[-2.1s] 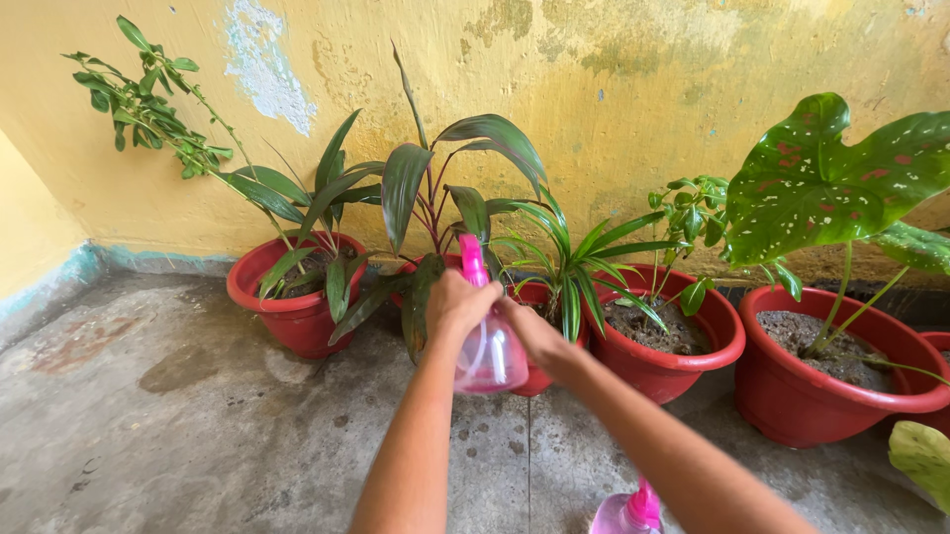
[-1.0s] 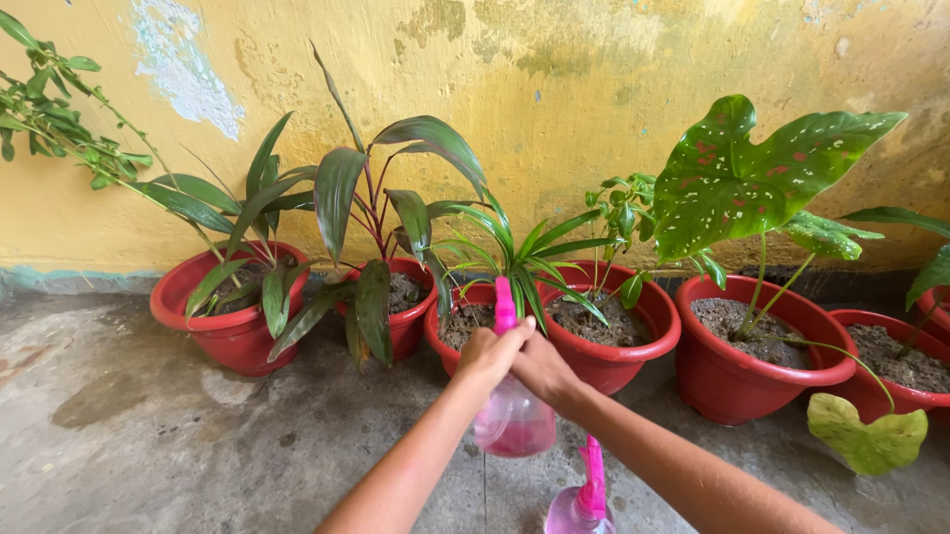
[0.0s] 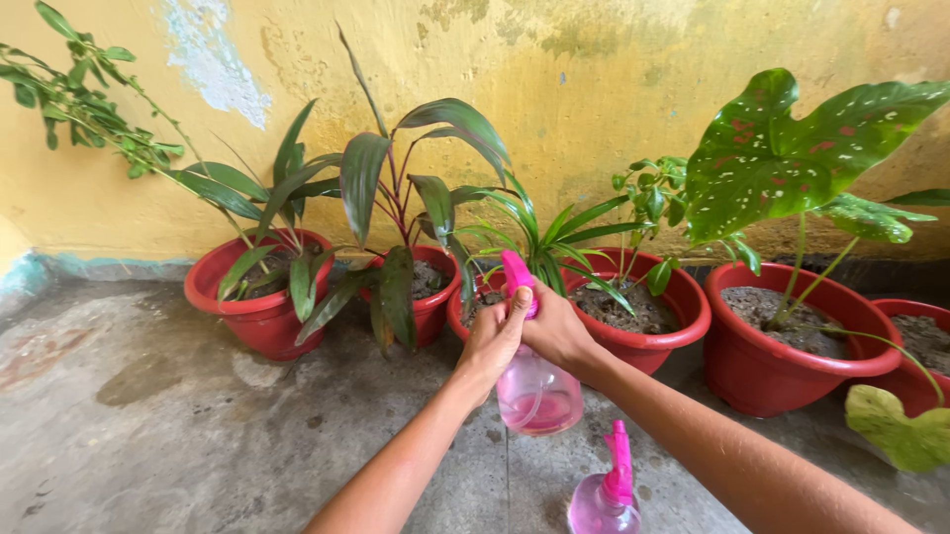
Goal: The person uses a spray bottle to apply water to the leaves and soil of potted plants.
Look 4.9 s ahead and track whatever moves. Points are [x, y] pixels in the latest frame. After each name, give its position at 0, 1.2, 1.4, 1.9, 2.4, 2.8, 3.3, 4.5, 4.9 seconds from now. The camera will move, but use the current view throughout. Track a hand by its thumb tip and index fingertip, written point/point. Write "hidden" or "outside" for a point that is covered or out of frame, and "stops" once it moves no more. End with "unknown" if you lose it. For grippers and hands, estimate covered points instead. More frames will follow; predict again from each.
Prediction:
pink spray bottle: [534, 371] [525, 391] [523, 397] [531, 408] [526, 418] [534, 416] [533, 426] [680, 362] [679, 374]
left hand: [523, 291]/[531, 327] [502, 293]/[513, 335] [511, 293]/[506, 346] [515, 309]/[530, 341] [521, 320]/[533, 346] [517, 317]/[529, 359] [522, 326]/[531, 362] [680, 259]/[669, 317] [689, 267]/[670, 324]
right hand: [502, 315]/[513, 295] [481, 326]/[501, 307] [486, 325]/[504, 312] [493, 335]/[511, 325] [502, 344]/[515, 339] [501, 339]/[525, 330] [500, 351]/[515, 345] [652, 311]/[663, 318] [651, 320]/[665, 330]

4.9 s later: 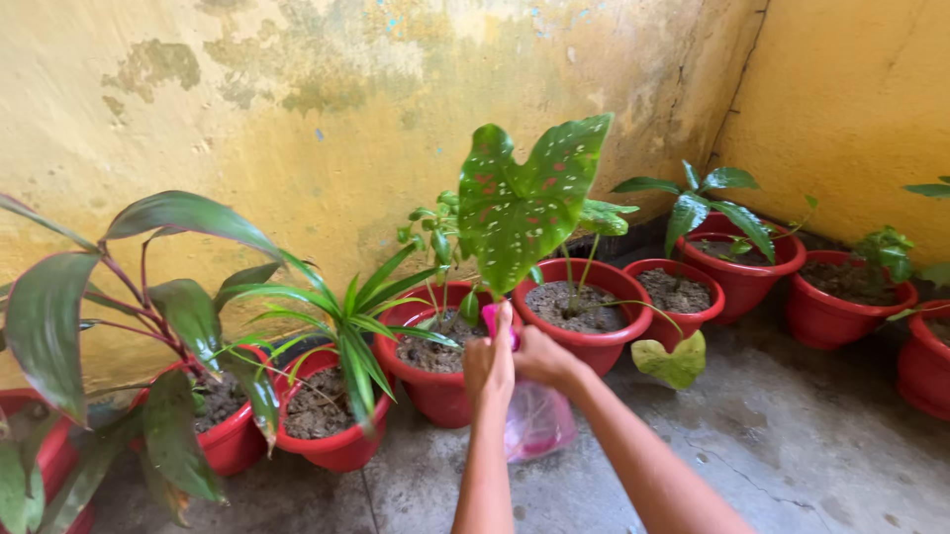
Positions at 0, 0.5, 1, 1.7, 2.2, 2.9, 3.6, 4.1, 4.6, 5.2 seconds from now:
pink spray bottle: [531, 403] [523, 432] [532, 425] [535, 424] [537, 424] [540, 417] stops
left hand: [504, 306]/[508, 360] [492, 337]/[500, 385] [506, 332]/[505, 380] [511, 331]/[512, 379] [524, 332]/[519, 375] [530, 324]/[522, 362] stops

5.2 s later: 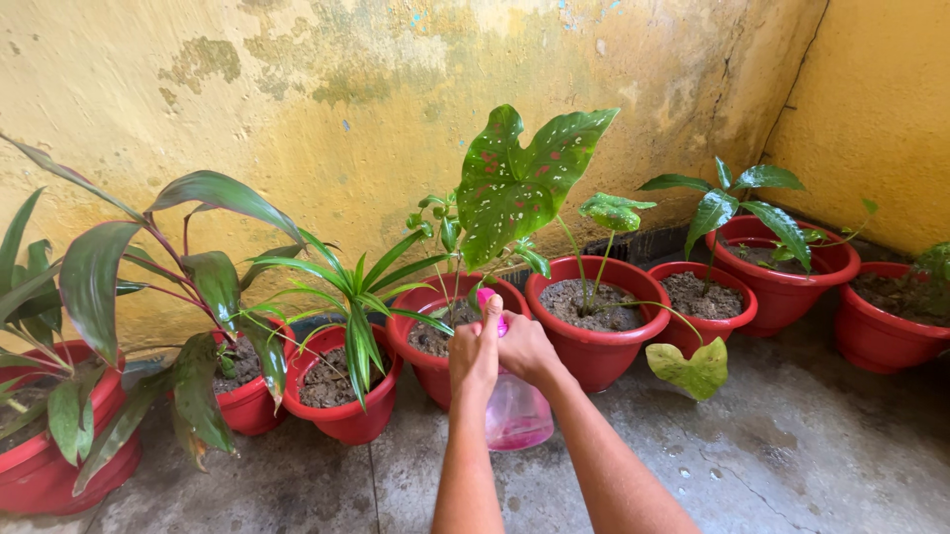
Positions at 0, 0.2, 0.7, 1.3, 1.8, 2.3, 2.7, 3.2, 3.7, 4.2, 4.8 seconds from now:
pink spray bottle: [512, 395] [513, 388] [574, 382] [590, 385] [581, 403] [619, 397] [653, 381] [762, 345] [778, 364] [751, 361] [727, 365]
left hand: [494, 297]/[495, 346] [496, 292]/[492, 346] [584, 286]/[560, 334] [635, 297]/[598, 325] [617, 321]/[579, 338] [647, 312]/[612, 327] [688, 294]/[638, 323] [797, 230]/[741, 276] [803, 281]/[773, 300] [792, 281]/[753, 298] [751, 293]/[729, 310]
right hand: [474, 327]/[493, 328] [479, 331]/[487, 326] [558, 316]/[582, 316] [600, 310]/[615, 323] [594, 318]/[596, 325] [606, 331]/[615, 336] [635, 317]/[640, 315] [734, 288]/[729, 273] [774, 283]/[786, 294] [748, 284]/[752, 303] [711, 303]/[720, 306]

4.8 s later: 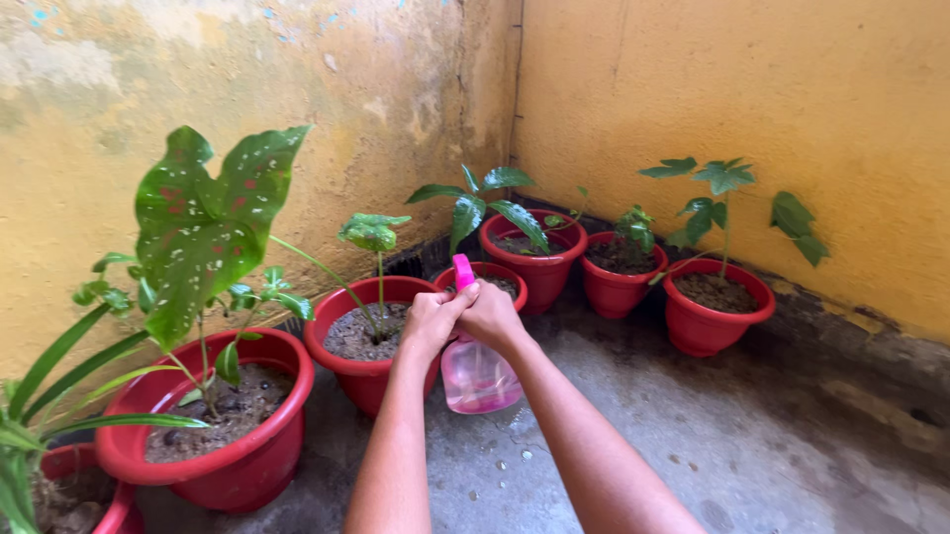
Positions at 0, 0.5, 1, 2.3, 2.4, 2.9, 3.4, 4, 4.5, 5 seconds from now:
pink spray bottle: [477, 357] [490, 359] [485, 345] [496, 343] [494, 343] [479, 346] stops
left hand: [474, 287]/[470, 305] [483, 285]/[476, 304] [486, 265]/[482, 284] [495, 255]/[502, 275] [495, 256]/[498, 271] [479, 254]/[490, 278] [476, 256]/[483, 288] [464, 253]/[471, 275] [483, 257]/[478, 280] [473, 259]/[473, 279]
right hand: [448, 305]/[462, 304] [454, 307]/[474, 302] [459, 286]/[478, 280] [478, 271]/[491, 271] [476, 272]/[487, 272] [461, 271]/[476, 272] [460, 272]/[474, 276] [448, 268]/[465, 276] [459, 273]/[473, 274] [457, 272]/[467, 272]

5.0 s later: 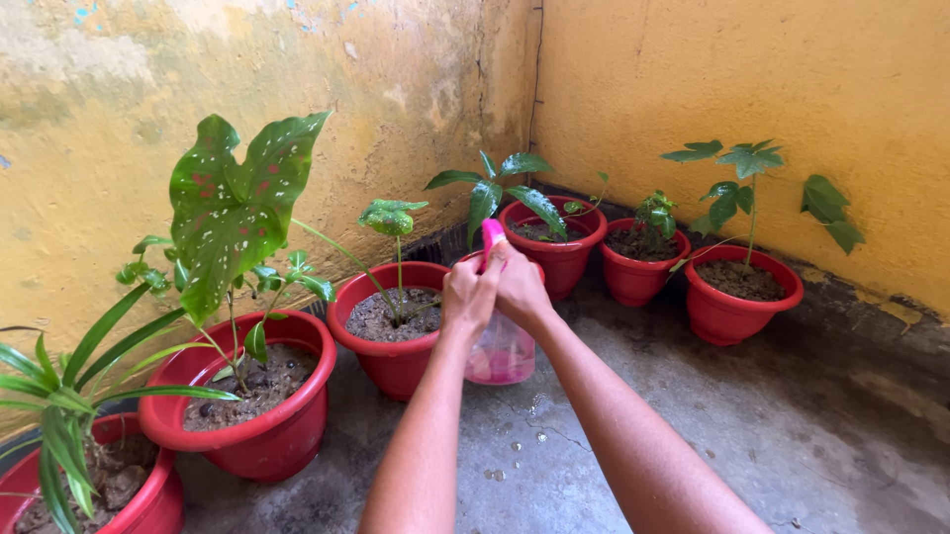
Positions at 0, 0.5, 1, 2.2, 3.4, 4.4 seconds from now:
pink spray bottle: [499, 331] [500, 335] [495, 334] [497, 335] [506, 339] [573, 193]
left hand: [499, 243]/[498, 264] [501, 245]/[499, 272] [497, 245]/[497, 281] [507, 244]/[500, 277] [504, 249]/[501, 283] [584, 72]/[566, 142]
right hand: [482, 256]/[492, 257] [480, 266]/[492, 273] [477, 259]/[490, 260] [480, 269]/[491, 256] [478, 269]/[496, 243] [620, 156]/[584, 176]

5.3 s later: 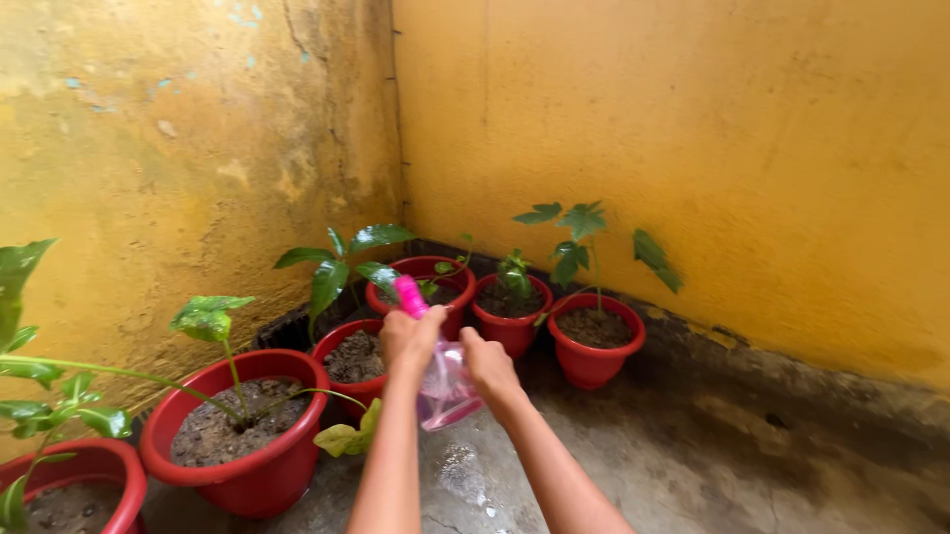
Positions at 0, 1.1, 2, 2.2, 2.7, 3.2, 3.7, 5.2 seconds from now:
pink spray bottle: [439, 371] [421, 361] [505, 356] [510, 355] [510, 359] [518, 344] [522, 344] [602, 318]
left hand: [439, 310]/[428, 327] [430, 311]/[414, 311] [518, 318]/[498, 311] [525, 317]/[504, 313] [541, 313]/[514, 309] [557, 310]/[517, 279] [544, 301]/[519, 299] [595, 255]/[608, 277]
right hand: [470, 332]/[467, 364] [461, 325]/[447, 338] [546, 326]/[534, 339] [552, 328]/[537, 341] [550, 325]/[524, 355] [565, 316]/[537, 330] [563, 316]/[541, 344] [588, 274]/[603, 277]

